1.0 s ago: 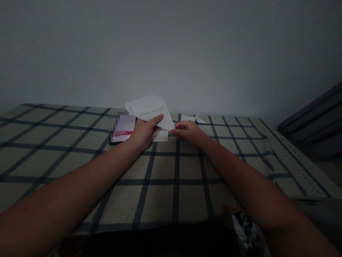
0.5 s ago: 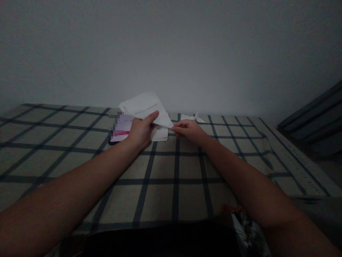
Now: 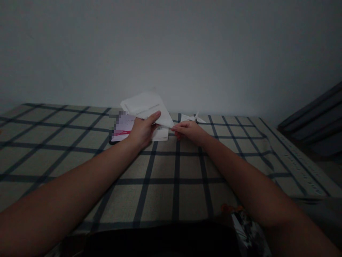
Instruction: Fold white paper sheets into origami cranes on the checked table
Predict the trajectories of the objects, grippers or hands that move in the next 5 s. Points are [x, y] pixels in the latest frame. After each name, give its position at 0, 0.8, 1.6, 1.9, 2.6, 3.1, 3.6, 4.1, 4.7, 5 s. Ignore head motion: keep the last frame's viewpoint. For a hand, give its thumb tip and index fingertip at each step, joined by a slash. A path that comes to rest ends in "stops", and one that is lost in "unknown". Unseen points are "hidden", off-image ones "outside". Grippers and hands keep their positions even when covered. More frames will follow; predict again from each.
folded white paper sheet: [148, 106] [149, 107] [165, 119] [165, 119] [166, 118] [170, 116] [170, 115] [169, 115] [170, 116] [168, 113]
left hand: [161, 113]/[156, 109] [160, 113]/[157, 110] [172, 125]/[171, 120] [173, 126]/[172, 120] [173, 125]/[172, 121] [167, 116]/[165, 122] [163, 113]/[162, 118] [154, 109]/[154, 115] [171, 122]/[167, 128] [169, 120]/[165, 128]
right hand: [171, 128]/[173, 133] [172, 128]/[178, 135] [177, 119]/[178, 123] [176, 120]/[178, 124] [176, 121]/[177, 125] [178, 119]/[179, 122] [179, 118]/[179, 122] [177, 118]/[179, 123] [179, 117]/[180, 121] [180, 116]/[179, 119]

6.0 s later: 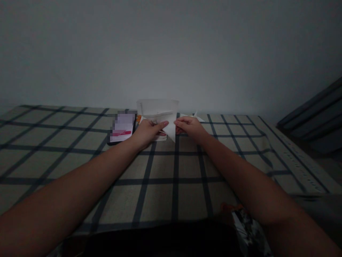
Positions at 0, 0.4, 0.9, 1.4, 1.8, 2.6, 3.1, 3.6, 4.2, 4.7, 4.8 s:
folded white paper sheet: [161, 114] [162, 114] [166, 117] [167, 115] [167, 115] [169, 115] [169, 115] [170, 113] [170, 114] [168, 108] [167, 109]
left hand: [170, 123]/[169, 120] [170, 124]/[170, 123] [172, 126]/[171, 127] [168, 120]/[166, 122] [166, 118]/[164, 120] [159, 112]/[157, 117] [144, 106]/[147, 111] [167, 119]/[163, 126] [169, 120]/[166, 126] [170, 122]/[167, 128] [172, 124]/[168, 131]
right hand: [174, 122]/[174, 126] [173, 124]/[174, 127] [175, 120]/[178, 125] [174, 120]/[178, 125] [175, 119]/[178, 124] [176, 119]/[179, 123] [176, 119]/[181, 123] [176, 118]/[179, 122] [177, 116]/[179, 120] [175, 119]/[177, 122] [175, 119]/[178, 122]

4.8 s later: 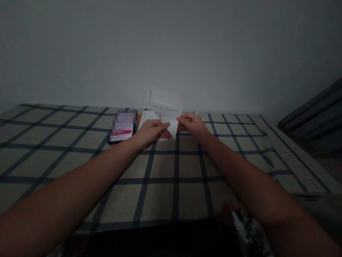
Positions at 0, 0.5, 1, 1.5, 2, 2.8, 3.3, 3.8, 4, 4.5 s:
folded white paper sheet: [168, 109] [167, 107] [166, 106] [168, 104] [171, 101] [173, 100] [179, 101] [182, 102] [181, 102] [173, 104]
left hand: [172, 123]/[169, 131] [173, 126]/[170, 131] [173, 126]/[169, 131] [174, 128]/[169, 133] [173, 130]/[169, 132] [175, 133]/[172, 136] [174, 127]/[169, 134] [175, 131]/[172, 133] [177, 136]/[170, 135] [170, 120]/[169, 125]
right hand: [175, 118]/[178, 121] [176, 117]/[178, 120] [174, 121]/[177, 124] [176, 119]/[178, 124] [176, 118]/[179, 122] [177, 117]/[179, 122] [174, 121]/[176, 124] [175, 120]/[178, 127] [175, 120]/[177, 126] [172, 124]/[173, 126]

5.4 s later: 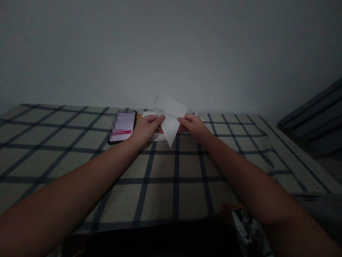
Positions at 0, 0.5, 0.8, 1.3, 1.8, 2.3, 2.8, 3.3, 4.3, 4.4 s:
left hand: [167, 116]/[165, 123] [162, 114]/[161, 118] [158, 111]/[158, 117] [166, 117]/[163, 122] [167, 117]/[165, 124] [166, 117]/[165, 123] [170, 122]/[167, 124] [161, 114]/[160, 120] [165, 118]/[164, 121] [164, 117]/[163, 121]

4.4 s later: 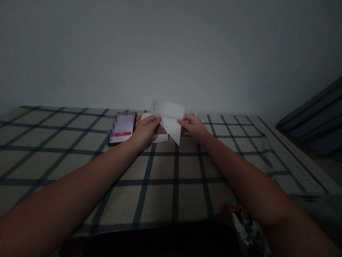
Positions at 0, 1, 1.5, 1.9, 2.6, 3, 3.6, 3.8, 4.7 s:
folded white paper sheet: [170, 116] [168, 118] [169, 118] [168, 114] [176, 109] [175, 115] [173, 113] [171, 117] [167, 124]
left hand: [164, 119]/[163, 122] [161, 114]/[161, 120] [158, 114]/[156, 121] [159, 117]/[157, 115] [166, 120]/[163, 126] [172, 126]/[170, 118] [171, 126]/[168, 129] [172, 130]/[167, 134] [173, 130]/[169, 133]
right hand: [176, 121]/[181, 125] [175, 126]/[178, 128] [178, 119]/[182, 125] [183, 114]/[181, 113] [181, 117]/[178, 117] [180, 117]/[180, 112] [178, 117]/[179, 119] [178, 118]/[178, 121] [175, 121]/[176, 126]

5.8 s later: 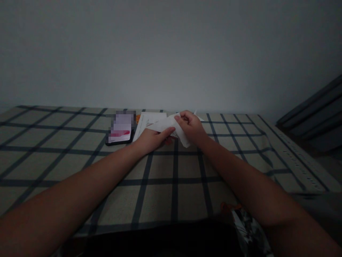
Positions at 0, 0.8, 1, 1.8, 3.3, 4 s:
folded white paper sheet: [170, 125] [162, 116] [162, 117] [164, 121] [165, 124] [159, 118]
left hand: [174, 129]/[171, 140] [168, 121]/[165, 121] [170, 122]/[166, 121] [171, 126]/[168, 122] [173, 128]/[171, 126] [166, 120]/[162, 121]
right hand: [175, 117]/[177, 121] [173, 120]/[175, 125] [173, 121]/[176, 126] [175, 119]/[177, 124] [177, 116]/[179, 121] [172, 123]/[173, 128]

